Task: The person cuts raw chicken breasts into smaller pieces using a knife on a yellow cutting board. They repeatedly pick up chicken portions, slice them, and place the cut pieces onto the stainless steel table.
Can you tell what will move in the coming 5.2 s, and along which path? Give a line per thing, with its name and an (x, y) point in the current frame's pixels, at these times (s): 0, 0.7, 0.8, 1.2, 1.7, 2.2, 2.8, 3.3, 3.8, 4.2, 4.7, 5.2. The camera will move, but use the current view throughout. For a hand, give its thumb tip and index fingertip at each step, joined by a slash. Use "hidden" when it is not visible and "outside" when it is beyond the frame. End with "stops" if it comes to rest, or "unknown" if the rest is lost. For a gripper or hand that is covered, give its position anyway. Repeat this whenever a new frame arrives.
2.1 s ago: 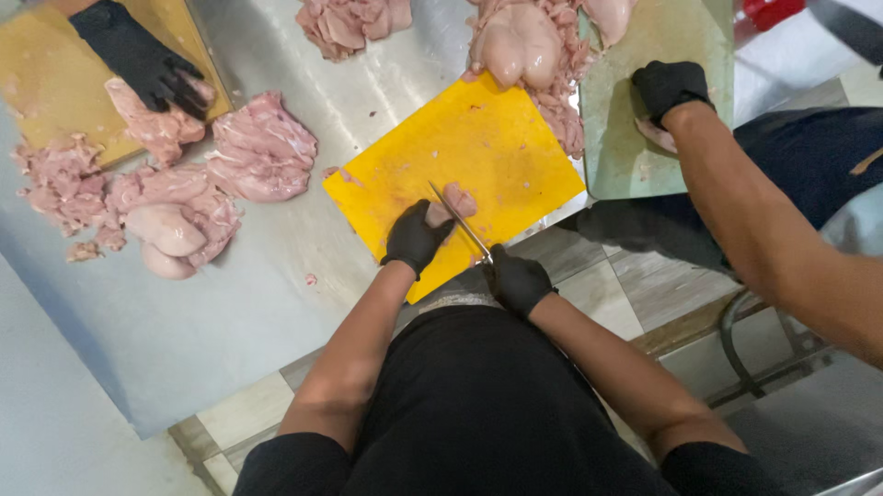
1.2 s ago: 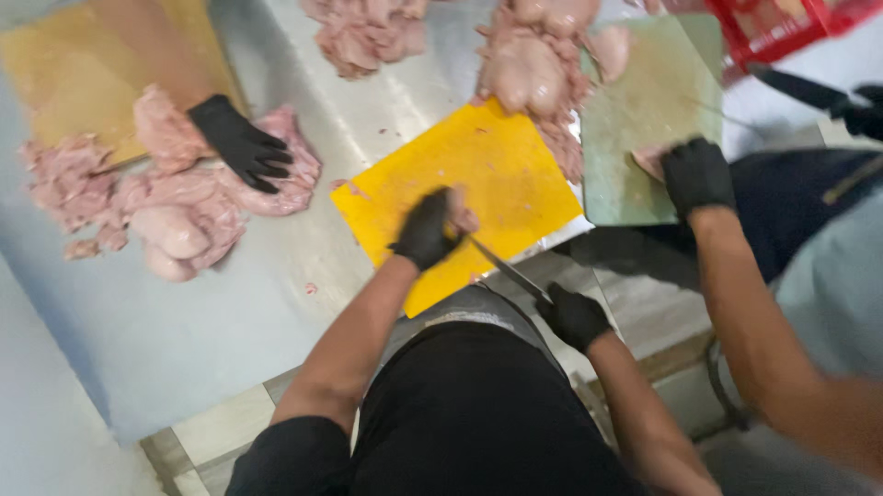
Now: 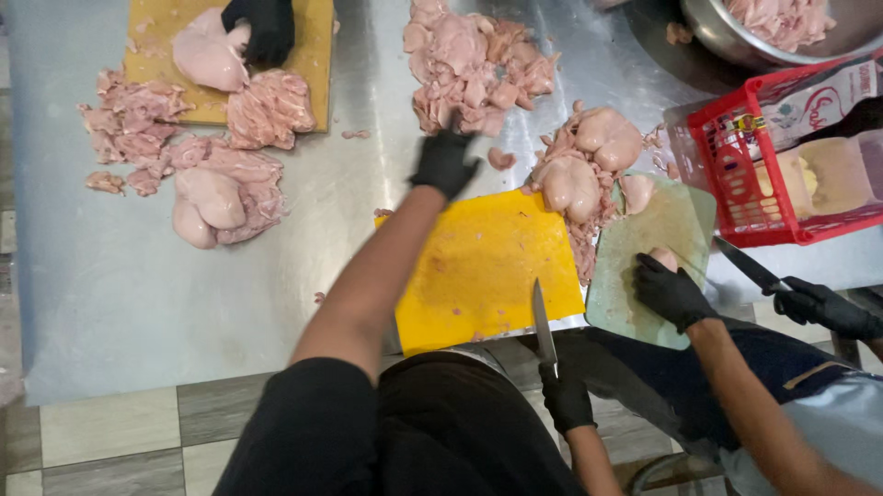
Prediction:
kitchen knife: (544, 333) (536, 286) (542, 283) (563, 284) (556, 287) (523, 322) (450, 304) (434, 241) (451, 333) (451, 373) (485, 366) (548, 338)
raw chicken breast: (208, 205) (222, 207) (221, 207) (227, 218) (262, 206) (488, 203) (470, 251) (468, 249) (469, 250) (471, 251) (459, 269) (493, 248)
left hand: (488, 159)/(479, 135) (240, 208)/(235, 223) (241, 209)/(235, 212) (241, 219)/(254, 219) (289, 205)/(294, 196) (477, 221)/(486, 212) (417, 275)/(421, 272) (419, 275)/(420, 265) (374, 191)/(381, 190) (498, 221)/(498, 202) (480, 265)/(474, 251) (473, 226)/(480, 233)
right hand: (541, 366)/(545, 377) (518, 325)/(527, 326) (532, 315)/(531, 325) (542, 307)/(562, 320) (533, 305)/(545, 314) (495, 344)/(499, 348) (442, 346)/(457, 343) (432, 276)/(447, 277) (438, 362)/(456, 372) (446, 411)/(458, 408) (482, 406)/(494, 402) (531, 376)/(529, 379)

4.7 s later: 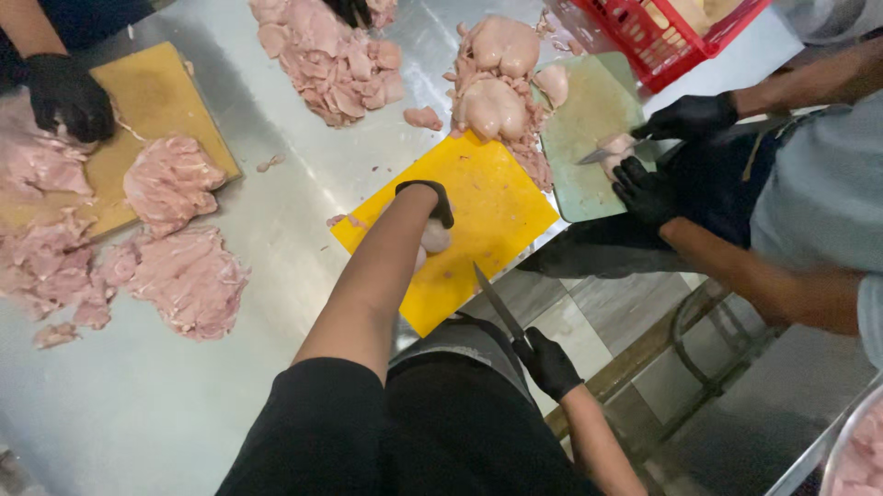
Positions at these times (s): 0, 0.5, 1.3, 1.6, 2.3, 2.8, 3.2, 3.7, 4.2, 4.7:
kitchen knife: (501, 307) (542, 254) (452, 255) (413, 230) (453, 265) (436, 257) (427, 260) (460, 230) (463, 238) (428, 215)
raw chicken breast: (433, 237) (453, 202) (447, 213) (446, 214) (438, 222) stops
raw chicken trimming: hidden hidden hidden hidden hidden (400, 240) (395, 250) (309, 189) (333, 137) (333, 137)
left hand: (450, 223)/(438, 213) (425, 191)/(435, 194) (408, 250)/(406, 251) (408, 249)/(411, 251) (381, 257)/(380, 264) (401, 245)/(396, 233) (403, 251)/(388, 247) (322, 202)/(315, 186) (441, 235)/(423, 218) (432, 235)/(419, 218)
right hand: (516, 342)/(524, 333) (544, 294)/(543, 298) (473, 280)/(483, 269) (437, 259)/(448, 253) (488, 309)/(491, 295) (461, 291)/(466, 279) (448, 284)/(457, 275) (477, 268)/(488, 260) (483, 268)/(497, 259) (456, 246)/(468, 237)

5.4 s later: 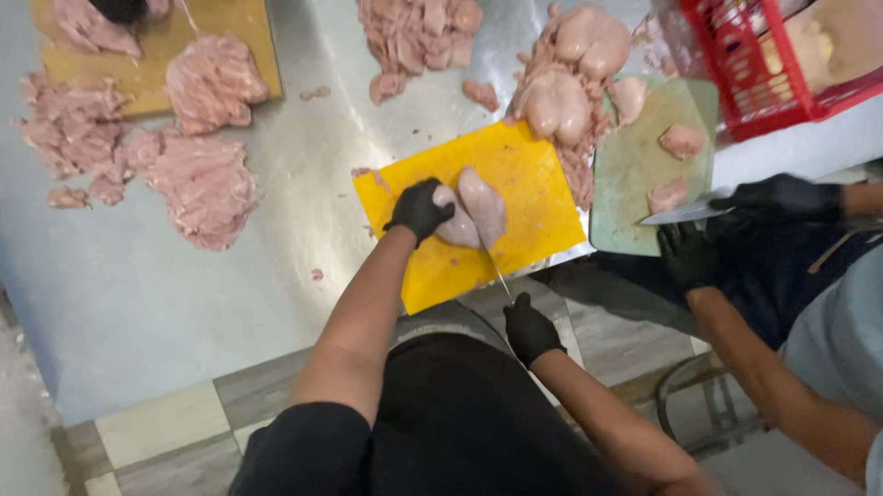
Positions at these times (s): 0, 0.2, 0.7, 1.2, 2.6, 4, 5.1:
kitchen knife: (493, 263) (475, 233) (502, 230) (506, 236) (454, 265) (506, 285) (487, 238)
raw chicken breast: (466, 212) (452, 225) (389, 221) (436, 216) (447, 228) (434, 250) (458, 210)
raw chicken breast half: hidden (477, 196) (485, 190) (519, 159) stops
left hand: (452, 210)/(444, 196) (447, 230)/(443, 217) (385, 222)/(379, 209) (442, 243)/(425, 215) (417, 250)/(417, 244) (427, 267)/(425, 244) (430, 227)/(423, 215)
right hand: (503, 304)/(522, 288) (485, 261)/(497, 255) (517, 258)/(534, 256) (515, 273)/(528, 266) (470, 292)/(477, 290) (517, 327)/(525, 327) (496, 273)/(504, 277)

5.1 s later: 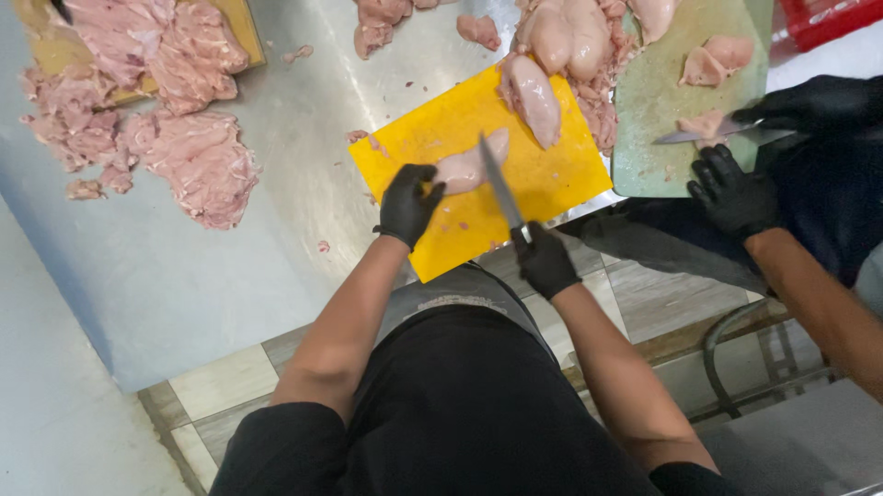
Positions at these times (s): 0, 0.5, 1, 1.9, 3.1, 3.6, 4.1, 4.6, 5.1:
kitchen knife: (504, 193) (470, 178) (458, 224) (434, 179) (461, 211) (461, 211) (429, 213) (439, 217) (502, 207)
raw chicken breast: (469, 165) (479, 158) (472, 170) (462, 159) (468, 164) (439, 137) stops
raw chicken chunk: hidden hidden hidden hidden (407, 168) (379, 161) (386, 212) (334, 206) (277, 120)
left hand: (441, 187)/(432, 174) (449, 182)/(446, 168) (441, 193)/(435, 181) (432, 170)/(418, 172) (408, 152)/(414, 156) (388, 157)/(387, 152) (395, 208)/(394, 208) (329, 188)/(341, 194) (429, 170)/(426, 173)
right hand: (514, 230)/(525, 233) (467, 213)/(479, 220) (459, 256)/(468, 263) (451, 225)/(465, 218) (475, 245)/(489, 241) (481, 259)/(492, 244) (450, 240)/(461, 231) (468, 246)/(481, 239) (513, 251)/(524, 243)

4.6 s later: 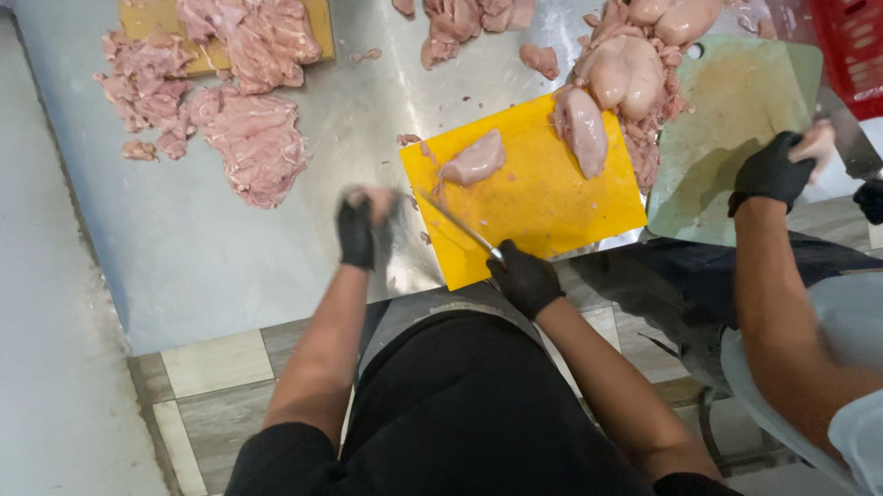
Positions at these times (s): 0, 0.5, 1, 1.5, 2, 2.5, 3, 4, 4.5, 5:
kitchen knife: (466, 230) (529, 230) (446, 214) (463, 232) (537, 241) (551, 242) (512, 255) (478, 225) (501, 303) (509, 255)
raw chicken breast: (473, 158) (479, 158) (463, 183) (463, 183) (482, 172) (508, 210) (514, 218) (501, 215) stops
raw chicken chunk: (373, 203) (334, 114) stops
thin raw chicken slice: hidden hidden hidden hidden hidden hidden hidden hidden (503, 192) (492, 155)
left hand: (365, 186)/(375, 194) (463, 183)/(458, 186) (437, 230)/(432, 233) (388, 240)/(377, 232) (481, 198)/(472, 180) (499, 217)/(498, 187) (487, 216)/(481, 213) (473, 221)/(468, 217) (442, 170)/(437, 172) (421, 166)/(413, 153)
right hand: (491, 262)/(503, 258) (534, 274)/(545, 268) (479, 266)/(487, 253) (488, 269)/(502, 262) (539, 285)/(552, 288) (542, 286)/(547, 290) (513, 297)/(511, 304) (481, 269)/(490, 274) (524, 336)/(531, 344) (517, 295)/(528, 293)

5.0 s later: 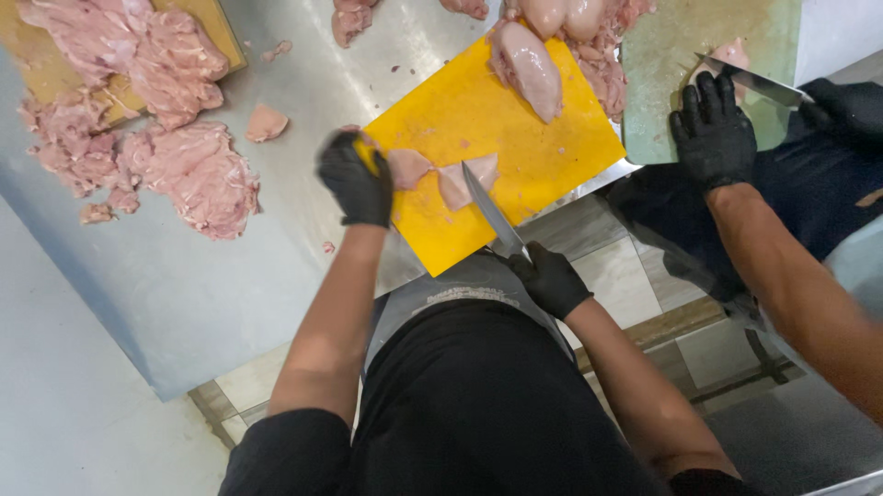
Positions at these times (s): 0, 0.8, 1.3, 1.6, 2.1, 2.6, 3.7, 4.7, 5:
kitchen knife: (495, 218) (471, 177) (461, 172) (492, 250) (510, 211) (491, 183) (473, 234) (471, 205) (479, 212)
raw chicken breast: (466, 180) (480, 176) (480, 173) (483, 189) (468, 177) (473, 174) (469, 188) stops
left hand: (380, 149)/(367, 138) (460, 187)/(452, 181) (460, 189)/(452, 183) (457, 177)/(446, 177) (450, 163)/(443, 161) (470, 171)/(462, 169) (454, 181)/(445, 176) (433, 198)/(434, 180) (451, 201)/(439, 186)
right hand: (511, 258)/(524, 252) (481, 221)/(494, 222) (477, 224)/(493, 228) (508, 290)/(523, 285) (519, 252)/(523, 254) (495, 233)/(509, 230) (476, 264)/(489, 252) (490, 261)/(503, 244) (492, 263)/(504, 248)

